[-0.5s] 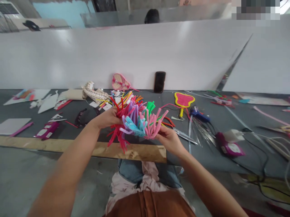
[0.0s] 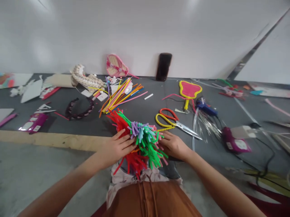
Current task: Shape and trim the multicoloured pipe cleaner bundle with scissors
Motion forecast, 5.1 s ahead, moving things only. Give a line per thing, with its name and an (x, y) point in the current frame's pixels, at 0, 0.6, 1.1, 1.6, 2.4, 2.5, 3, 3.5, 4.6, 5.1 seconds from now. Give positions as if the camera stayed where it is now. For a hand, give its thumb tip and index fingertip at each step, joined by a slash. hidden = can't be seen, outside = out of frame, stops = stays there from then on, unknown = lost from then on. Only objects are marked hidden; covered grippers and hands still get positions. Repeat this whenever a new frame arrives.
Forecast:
multicoloured pipe cleaner bundle: (140, 142) (134, 130) (138, 147) (141, 147) (140, 129) (140, 128) (140, 128) (141, 125) (137, 123) (138, 125)
left hand: (126, 149)/(137, 148) (133, 120)/(135, 114) (141, 136)/(138, 137) (134, 141)/(139, 134) (143, 145)/(144, 136) (141, 140)/(143, 135) (140, 139)/(141, 131) (141, 124)/(141, 120) (141, 126)/(139, 115) (141, 125)/(130, 108)
right hand: (159, 144)/(155, 145) (157, 146)/(147, 145) (162, 116)/(158, 114) (148, 132)/(145, 127) (154, 149)/(144, 149) (150, 141)/(141, 138) (149, 138)/(145, 128) (149, 136)/(145, 128) (146, 126)/(141, 120) (145, 126)/(141, 120)

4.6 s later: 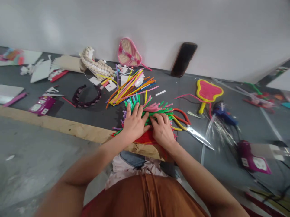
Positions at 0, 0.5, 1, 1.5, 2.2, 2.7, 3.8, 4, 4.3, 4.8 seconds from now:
multicoloured pipe cleaner bundle: (145, 121) (145, 123) (139, 124) (137, 124) (141, 123) (140, 127) (141, 88) (140, 116) (144, 132) (155, 118)
left hand: (149, 124)/(148, 112) (148, 123)/(138, 103) (144, 126)/(136, 105) (132, 107)/(132, 98) (147, 122)/(142, 105) (142, 125)/(140, 103) (129, 100)/(128, 99) (129, 106)/(130, 105) unknown
right hand: (153, 125)/(149, 117) (153, 125)/(149, 118) (143, 123)/(146, 111) (144, 123)/(146, 114) (144, 123)/(148, 111) (153, 119)/(149, 108) (194, 89)/(199, 42) (206, 118)/(174, 112) (174, 155)/(155, 148) (165, 130)/(161, 125)

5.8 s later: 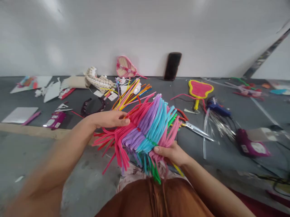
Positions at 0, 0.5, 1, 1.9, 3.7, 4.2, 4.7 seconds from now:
multicoloured pipe cleaner bundle: (143, 130) (147, 135) (146, 134) (148, 136) (154, 115) (147, 124) (139, 125)
left hand: (132, 125)/(129, 122) (140, 131)/(146, 126) (151, 123)/(150, 122) (158, 115)/(156, 120) (134, 122)/(144, 119) (107, 111)/(111, 108) (140, 112)/(139, 111)
right hand: (155, 147)/(148, 139) (155, 145)/(152, 135) (179, 146)/(177, 147) (166, 112)/(158, 112) (168, 111)/(165, 111) (161, 119)/(158, 119) (162, 132)/(159, 129)

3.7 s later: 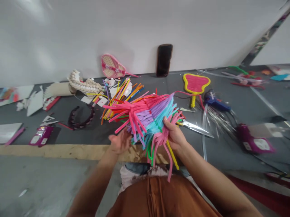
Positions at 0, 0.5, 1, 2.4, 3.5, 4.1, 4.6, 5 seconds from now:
multicoloured pipe cleaner bundle: (149, 119) (141, 131) (133, 133) (133, 127) stops
scissors with red and yellow handles: (184, 122) (184, 122) (184, 122) (200, 152) (194, 162) (180, 149) (167, 150) (165, 147)
left hand: (123, 137)/(137, 127) (91, 126)/(97, 120) (130, 123)/(130, 120) (145, 137)/(144, 129) (150, 140)/(151, 134) (177, 146)/(184, 145) (147, 137)/(143, 124) (148, 138)/(141, 123)
right hand: (162, 117)/(160, 115) (154, 127)/(152, 125) (158, 141)/(154, 136) (196, 172)/(199, 177) (191, 196)/(196, 202) (169, 168)/(177, 146) (163, 153)/(162, 155) (159, 148)/(160, 149)

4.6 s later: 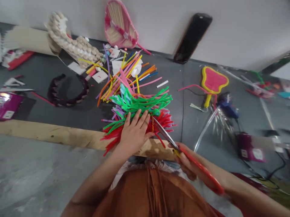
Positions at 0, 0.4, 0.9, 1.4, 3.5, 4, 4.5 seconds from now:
scissors with red and yellow handles: (180, 151) (173, 144) (169, 143) (169, 142) (195, 124) hidden hidden
left hand: (153, 131)/(149, 115) (154, 132)/(147, 113) (154, 132)/(149, 114) (155, 132)/(149, 114) (152, 140)/(146, 121) (153, 137)/(148, 119) (156, 142)/(148, 118)
right hand: (178, 155)/(170, 154) (170, 148)/(165, 145) (165, 147)/(163, 142) (163, 149)/(162, 145) (194, 131)/(199, 122) unknown

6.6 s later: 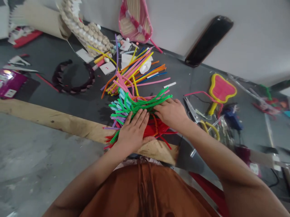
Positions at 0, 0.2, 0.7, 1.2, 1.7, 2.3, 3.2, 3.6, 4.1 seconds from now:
scissors with red and yellow handles: (198, 121) (198, 121) (198, 121) (198, 121) (198, 121) (198, 121) (198, 121) (196, 120) (198, 150)
left hand: (153, 135)/(148, 114) (154, 135)/(148, 115) (155, 139)/(149, 114) (155, 138)/(149, 115) (151, 135)/(146, 113) (146, 132)/(146, 115) (146, 133)/(150, 117) (149, 131)/(148, 106) (150, 122)/(148, 108)
right hand: (155, 111)/(156, 111) (163, 108)/(163, 109) (157, 121)/(151, 118) (156, 122)/(152, 114) (158, 119)/(159, 109) (150, 121)/(149, 109) (203, 122)/(198, 117) (200, 132)/(201, 119) (199, 156)/(189, 144)

